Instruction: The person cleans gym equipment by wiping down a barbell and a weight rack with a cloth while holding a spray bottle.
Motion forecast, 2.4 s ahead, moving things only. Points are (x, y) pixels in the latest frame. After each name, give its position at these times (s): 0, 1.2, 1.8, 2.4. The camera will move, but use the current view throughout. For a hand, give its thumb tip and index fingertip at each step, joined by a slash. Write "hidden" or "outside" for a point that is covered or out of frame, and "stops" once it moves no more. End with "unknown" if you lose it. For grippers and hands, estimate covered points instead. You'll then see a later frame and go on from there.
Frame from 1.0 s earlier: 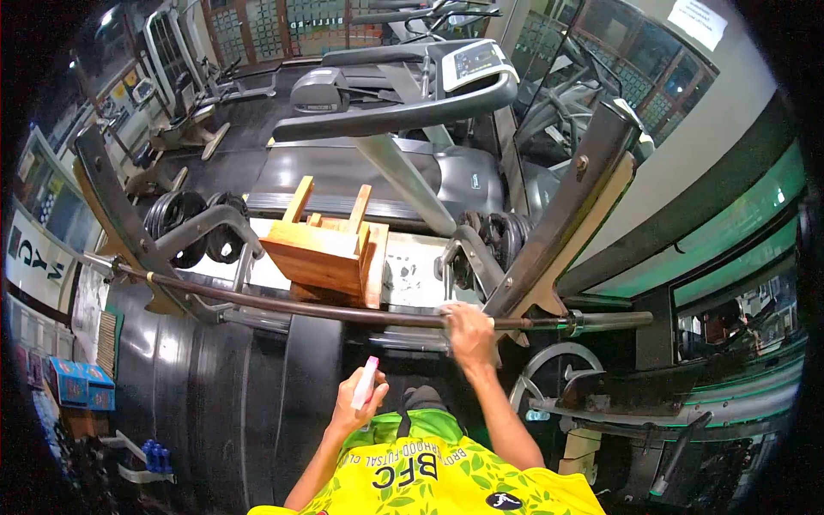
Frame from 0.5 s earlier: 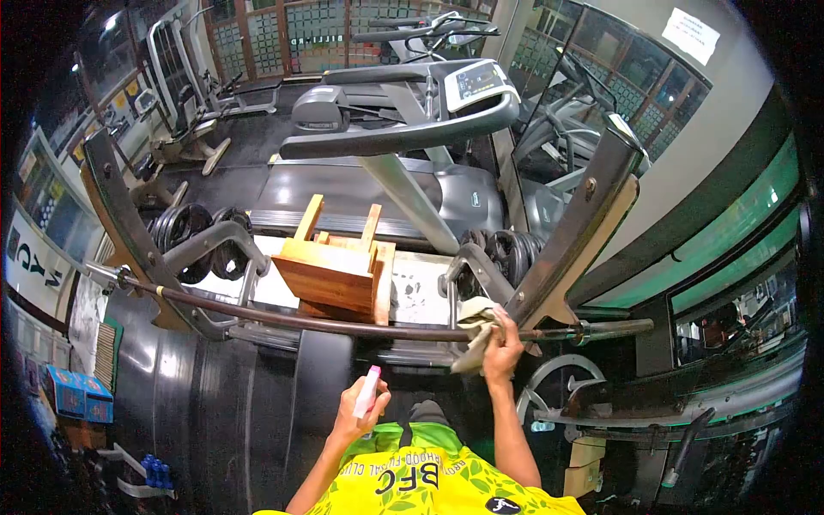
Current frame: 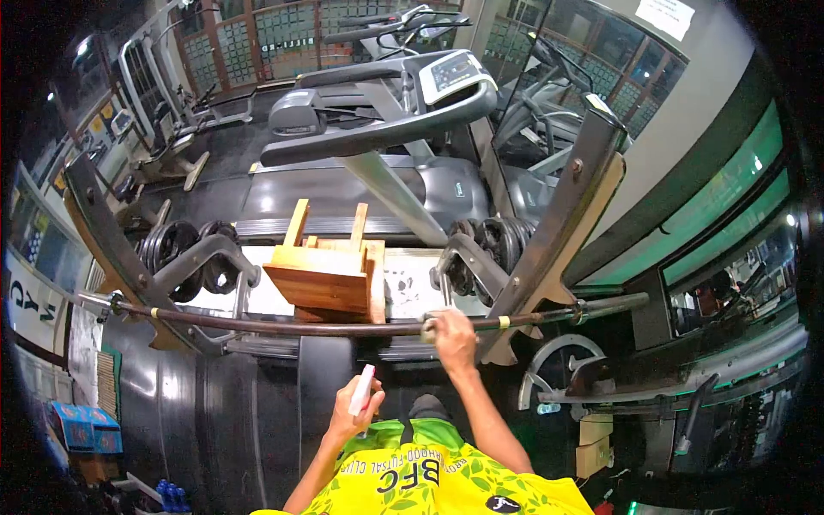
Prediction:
beige cleaning cloth: (434, 328) (516, 312) (460, 336) (471, 319)
white and pink spray bottle: (362, 390) (401, 381) stops
left hand: (382, 393)/(377, 387) (421, 388)/(416, 381) (427, 387)/(422, 379) (427, 385)/(422, 377)
right hand: (439, 320)/(438, 317) (507, 318)/(510, 309) (465, 330)/(463, 320) (454, 323)/(453, 316)

